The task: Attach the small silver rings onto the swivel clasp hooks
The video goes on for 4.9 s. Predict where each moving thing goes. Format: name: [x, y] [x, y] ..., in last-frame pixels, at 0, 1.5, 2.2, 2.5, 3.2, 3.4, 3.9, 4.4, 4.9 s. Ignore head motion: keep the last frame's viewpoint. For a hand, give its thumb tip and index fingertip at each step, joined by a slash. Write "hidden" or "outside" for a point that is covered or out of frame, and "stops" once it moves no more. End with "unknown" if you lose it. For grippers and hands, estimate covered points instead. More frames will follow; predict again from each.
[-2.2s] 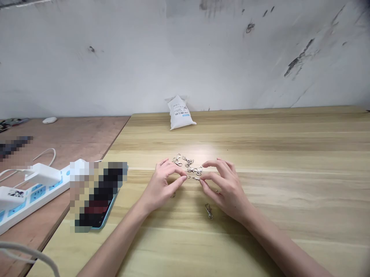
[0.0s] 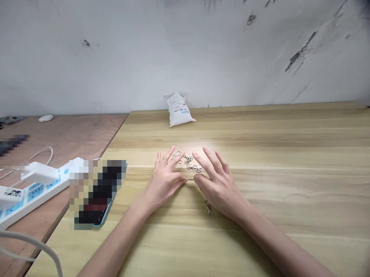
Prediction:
right hand: [199, 179]/[200, 183] [199, 181]/[194, 181] [198, 179]/[196, 183] [200, 179]/[197, 183] [202, 180]/[196, 183] [203, 179]/[197, 184] [198, 181]/[194, 186] [200, 184]/[196, 185] [196, 180]/[192, 180]

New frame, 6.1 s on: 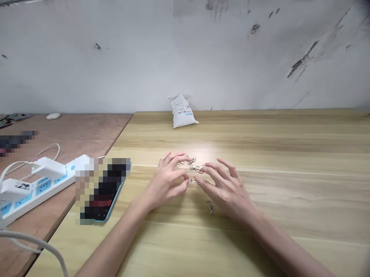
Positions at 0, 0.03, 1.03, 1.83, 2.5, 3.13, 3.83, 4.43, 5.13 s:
silver swivel clasp: [195, 182] [196, 182] [197, 185] [223, 193] hidden hidden hidden hidden hidden
silver swivel clasp: [210, 207] [210, 207] [210, 207] [210, 207] [207, 200] [201, 193] [215, 178] [207, 180] [199, 179]
small silver ring: [190, 180] [190, 179] [193, 184] [176, 189] [193, 193] [195, 186] [192, 181] stops
small silver ring: hidden hidden hidden [176, 191] [194, 186] stops
left hand: [188, 179]/[189, 183] [188, 177]/[189, 182] [192, 183]/[193, 186] [176, 190]/[174, 188] [189, 195]/[187, 191] [191, 188]/[195, 190] [193, 183]/[191, 186] [196, 184]/[196, 187] [194, 183]/[193, 185]
right hand: [206, 182]/[196, 178] [206, 182]/[195, 178] [206, 181]/[196, 181] [217, 176]/[217, 181] [217, 204]/[219, 206] [207, 193]/[207, 196] [218, 179]/[215, 179] [211, 180]/[210, 183] [204, 181]/[198, 182]

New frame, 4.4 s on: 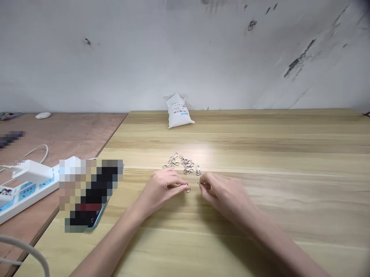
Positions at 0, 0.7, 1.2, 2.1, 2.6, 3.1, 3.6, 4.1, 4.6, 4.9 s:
silver swivel clasp: [201, 184] [192, 183] [193, 178] [192, 181] [192, 182] [190, 186] [189, 186] [192, 182] [189, 184] [188, 185]
small silver ring: [188, 185] [188, 185] [187, 177] [188, 181] [187, 183] [187, 186] [186, 185] [186, 182] stops
left hand: [189, 187]/[189, 191] [187, 187]/[187, 189] [185, 180]/[188, 180] [184, 180]/[185, 182] [185, 182]/[184, 185] [186, 186]/[185, 189] [185, 186]/[186, 188] [183, 182]/[187, 184] [186, 181]/[191, 182] [186, 180]/[192, 179]
right hand: [205, 183]/[204, 186] [197, 185]/[191, 186] [197, 182]/[196, 183] [200, 180]/[195, 183] [199, 181]/[195, 184] [195, 186]/[193, 188] [194, 184]/[193, 188] [197, 182]/[194, 184] [192, 186]/[186, 186] [192, 187]/[185, 188]

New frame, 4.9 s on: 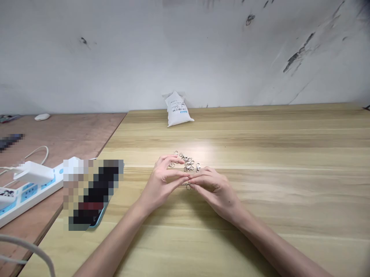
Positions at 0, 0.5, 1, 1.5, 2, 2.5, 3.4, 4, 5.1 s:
left hand: [186, 177]/[192, 176] [182, 176]/[184, 179] [184, 179]/[183, 183] [184, 180]/[184, 182] [185, 180]/[184, 184] [183, 176]/[184, 179] [184, 182]/[187, 182] [187, 183]/[188, 185] [184, 183]/[184, 184]
right hand: [193, 183]/[186, 185] [199, 176]/[193, 178] [198, 177]/[196, 181] [197, 178]/[196, 182] [198, 179]/[197, 185] [199, 180]/[195, 184] [195, 183]/[192, 182] [197, 181]/[196, 184] [199, 180]/[197, 183]

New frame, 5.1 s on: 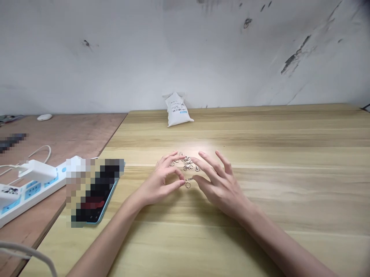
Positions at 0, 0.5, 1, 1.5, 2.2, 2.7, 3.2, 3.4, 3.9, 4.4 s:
silver swivel clasp: hidden hidden hidden [216, 192] [205, 188] [198, 185] [194, 185] [194, 185] [193, 184] [195, 178]
silver swivel clasp: [190, 179] [189, 181] [195, 176] [201, 169] stops
small silver ring: [188, 185] [188, 185] [188, 185] [188, 185] [188, 180] [188, 177] [187, 174] [188, 172] [187, 172] [186, 178]
left hand: [184, 181]/[183, 183] [184, 180]/[184, 183] [183, 176]/[185, 176] [188, 185]/[189, 185] [187, 180]/[189, 184] [185, 177]/[189, 178] [181, 176]/[188, 178] [184, 175]/[189, 175] [181, 175]/[188, 177] [185, 177]/[183, 180]
right hand: [198, 178]/[196, 181] [195, 182]/[193, 182] [201, 174]/[199, 176] [217, 180]/[221, 186] [216, 185]/[216, 190] [204, 184]/[201, 188] [201, 183]/[200, 186] [201, 183]/[200, 187] [200, 183]/[200, 188] [201, 177]/[198, 180]

